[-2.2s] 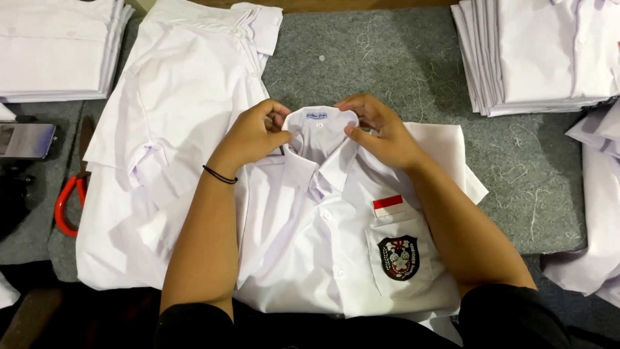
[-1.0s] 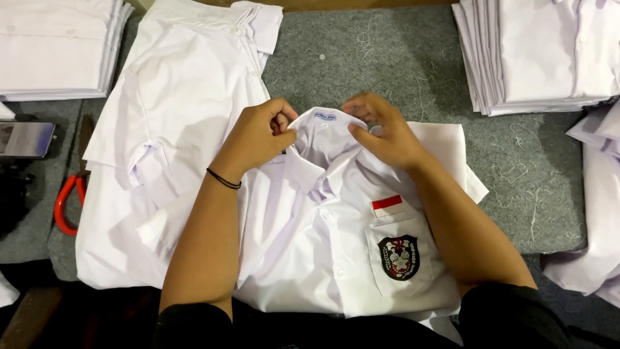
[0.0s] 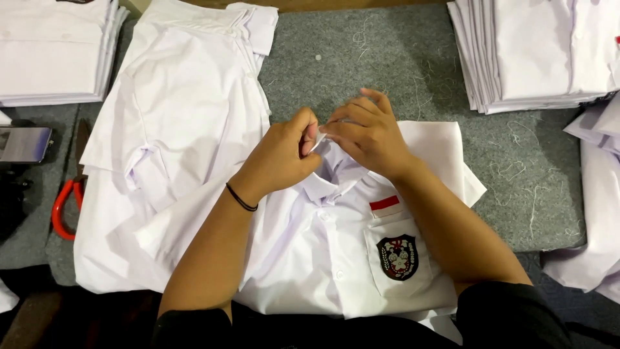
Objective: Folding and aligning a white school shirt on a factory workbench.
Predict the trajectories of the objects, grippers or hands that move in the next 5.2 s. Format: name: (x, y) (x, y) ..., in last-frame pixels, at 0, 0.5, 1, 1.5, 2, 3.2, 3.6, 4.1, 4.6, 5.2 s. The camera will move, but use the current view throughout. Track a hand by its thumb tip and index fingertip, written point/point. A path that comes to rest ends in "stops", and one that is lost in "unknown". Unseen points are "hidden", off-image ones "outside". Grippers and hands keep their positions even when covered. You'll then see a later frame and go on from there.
white school shirt with flag patch and black pocket crest: (329, 231) (329, 232) (329, 232) (328, 231) (328, 230) (342, 223) (341, 217) stops
left hand: (312, 153)/(311, 141) (307, 144)/(309, 139) (300, 130)/(300, 115) (275, 128)/(292, 105) (267, 112)/(271, 106) (340, 158)/(344, 144) (357, 166)/(357, 139) (357, 167)/(353, 138) (359, 167)/(353, 138) (360, 171)/(359, 143)
right hand: (324, 134)/(328, 132) (326, 129)/(324, 130) (341, 126)/(339, 118) (350, 113)/(343, 103) (358, 140)/(365, 128) (381, 133)/(371, 121) (361, 132)/(352, 127) (361, 117)/(351, 107) (355, 109)/(350, 88) (356, 96)/(354, 94)

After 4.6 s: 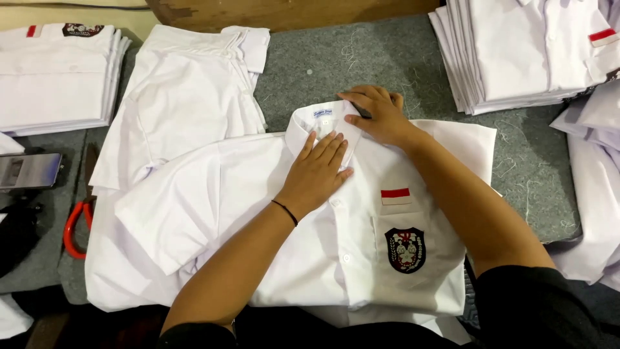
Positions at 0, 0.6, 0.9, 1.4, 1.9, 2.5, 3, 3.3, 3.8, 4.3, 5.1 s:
left hand: (353, 171)/(345, 144) (353, 175)/(351, 148) (354, 177)/(352, 149) (354, 176)/(352, 148) (302, 118)/(306, 113) (305, 120)/(295, 119) (289, 100)/(293, 102) (295, 106)/(294, 118) (303, 109)/(293, 118) (300, 119)/(294, 110) (332, 139)/(314, 108)
right hand: (346, 116)/(340, 97) (346, 104)/(344, 102) (360, 100)/(368, 91) (343, 136)/(329, 113) (323, 144)/(318, 136) (325, 147)/(329, 149) (327, 146)/(331, 149) (327, 146)/(331, 151) (326, 144)/(333, 152) (326, 145)/(333, 152) (331, 143)/(339, 108)

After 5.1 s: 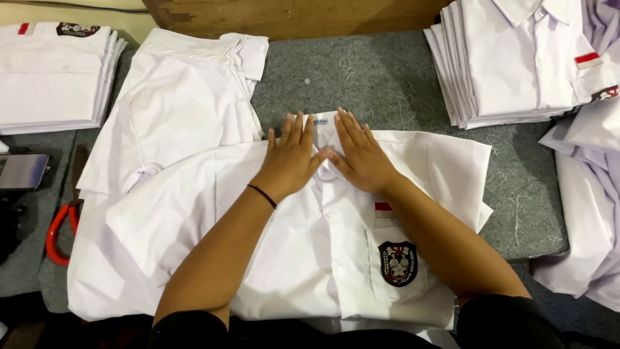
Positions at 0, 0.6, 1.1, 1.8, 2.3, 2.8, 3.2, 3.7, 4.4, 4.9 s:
left hand: (328, 151)/(311, 119) (325, 152)/(307, 124) (311, 157)/(315, 120) (320, 200)/(317, 126) (318, 200)/(318, 127) (316, 184)/(318, 125) (317, 187)/(317, 124) (318, 187)/(315, 124) (316, 189)/(315, 123) (321, 165)/(322, 152)
right hand: (327, 154)/(335, 120) (324, 153)/(337, 116) (323, 168)/(315, 164) (322, 162)/(324, 161) (323, 156)/(322, 156) (326, 170)/(328, 162) (325, 170)/(324, 163) (320, 162)/(319, 163) (339, 130)/(341, 134) (346, 124)/(343, 137)

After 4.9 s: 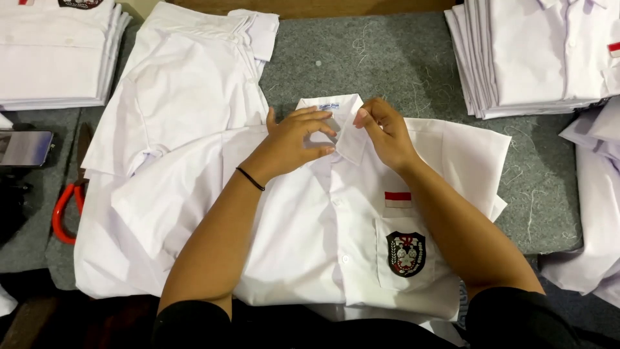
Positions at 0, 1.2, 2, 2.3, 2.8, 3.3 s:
left hand: (332, 150)/(333, 137) (314, 118)/(310, 121) (315, 128)/(303, 96) (337, 137)/(329, 101) (328, 144)/(315, 102) (240, 125)/(235, 125)
right hand: (360, 109)/(356, 122) (352, 125)/(351, 124) (357, 118)/(367, 109) (357, 117)/(366, 109) (368, 120)/(380, 113) (458, 122)/(465, 123)

